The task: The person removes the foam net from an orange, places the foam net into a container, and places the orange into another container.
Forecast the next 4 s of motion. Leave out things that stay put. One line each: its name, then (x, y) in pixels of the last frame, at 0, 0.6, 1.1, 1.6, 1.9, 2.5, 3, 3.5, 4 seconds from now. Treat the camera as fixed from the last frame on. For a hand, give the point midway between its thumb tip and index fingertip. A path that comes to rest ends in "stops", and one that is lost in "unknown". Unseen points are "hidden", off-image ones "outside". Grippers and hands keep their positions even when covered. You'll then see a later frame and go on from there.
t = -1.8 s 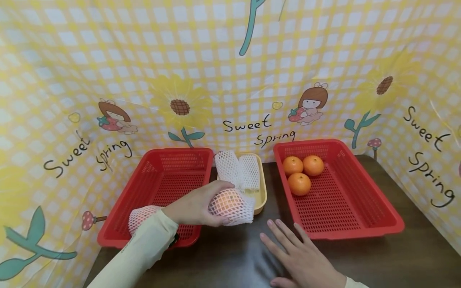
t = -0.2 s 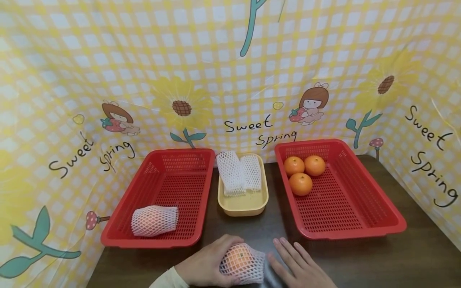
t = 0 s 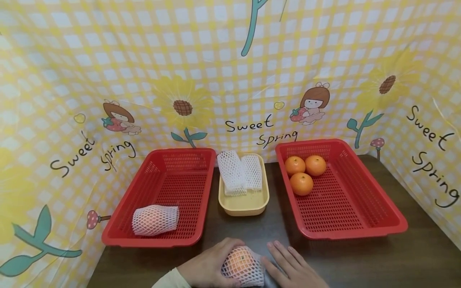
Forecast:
orange: (238, 265) (238, 264) (236, 264) (235, 264) (234, 264) (234, 263) (235, 264) (239, 264) (252, 260)
left hand: (236, 260) (236, 261) (231, 261) (231, 259) (231, 259) (231, 259) (229, 260) (226, 258) (224, 258)
right hand: (255, 275) (238, 278) (238, 274) (251, 272) (251, 267) (237, 266) (232, 264) (234, 267) (243, 259)

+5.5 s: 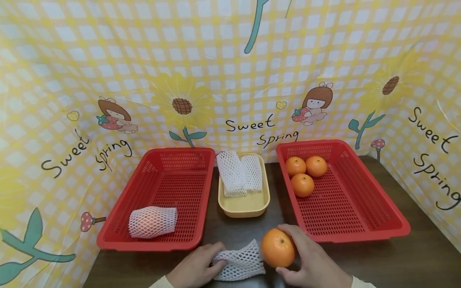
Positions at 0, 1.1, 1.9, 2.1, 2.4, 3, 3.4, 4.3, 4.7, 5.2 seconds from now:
orange: (278, 247) (307, 210) (328, 179) (330, 177) (331, 174) (327, 175) (324, 177) (324, 183) stops
right hand: (268, 247) (297, 209) (318, 179) (320, 176) (320, 174) (316, 175) (313, 175) (312, 180) (313, 180) (311, 173)

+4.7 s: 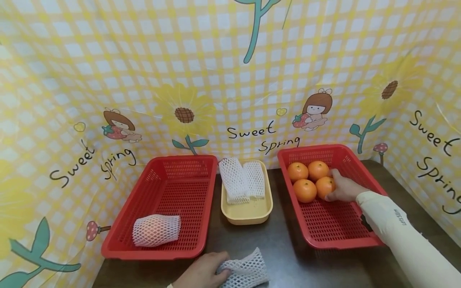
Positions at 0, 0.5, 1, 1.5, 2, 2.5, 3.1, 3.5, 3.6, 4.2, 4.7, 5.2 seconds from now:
white foam net: (243, 270) (245, 271) (247, 271) (254, 261) (256, 241) (251, 184) (251, 166) (253, 162) (254, 168) (254, 173) stops
left hand: (223, 270) (225, 269) (228, 266) (235, 259) (235, 239) (230, 187) (237, 164) (237, 170) (240, 171) (242, 183) stops
right hand: (315, 184) (314, 178) (309, 172) (301, 175) (297, 182) (296, 182) unknown

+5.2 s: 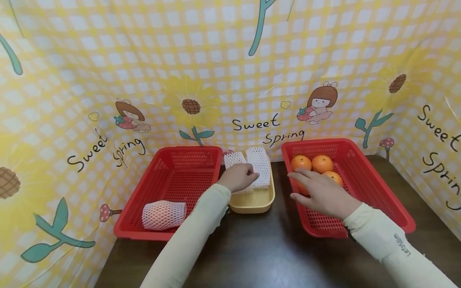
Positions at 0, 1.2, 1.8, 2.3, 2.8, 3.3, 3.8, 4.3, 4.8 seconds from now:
white foam net: (164, 215) (164, 215) (164, 215) (164, 215) (164, 215) (164, 215) (164, 215) (166, 210) (167, 205)
left hand: (248, 176) (221, 175) unknown
right hand: (281, 186) (248, 200) (229, 214) (209, 232) (193, 245) stops

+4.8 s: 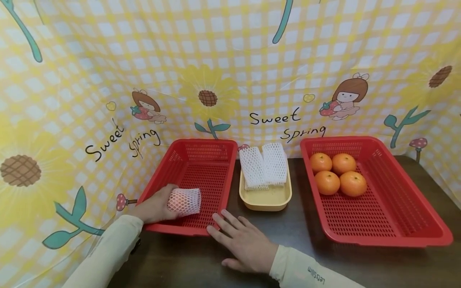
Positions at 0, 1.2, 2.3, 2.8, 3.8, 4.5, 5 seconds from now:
orange: (178, 201) (174, 191) (177, 194) (190, 200) (218, 211) (240, 219) (267, 238)
white foam net: (184, 201) (179, 191) (180, 197) (197, 206) (238, 224) (265, 232) (292, 251)
left hand: (174, 199) (172, 189) (177, 190) (188, 195) (210, 205) (228, 211) (250, 225)
right hand: (208, 244) (208, 245) (208, 244) (218, 246) (253, 236) (268, 235) (277, 238)

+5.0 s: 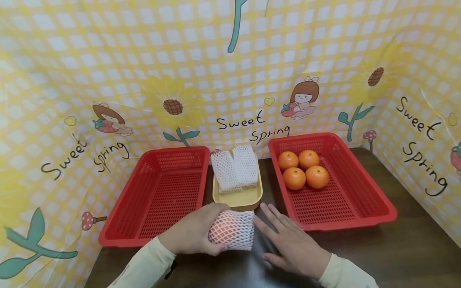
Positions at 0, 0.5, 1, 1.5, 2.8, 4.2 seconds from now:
orange: (224, 229) (232, 234) (241, 242) (242, 246) (242, 246) (255, 243)
white foam net: (231, 230) (239, 236) (242, 243) stops
left hand: (222, 226) (229, 232) (239, 241) (238, 243) (229, 243) (226, 248)
right hand: (249, 236) (250, 235) (239, 254) (239, 258) (251, 243) (249, 241)

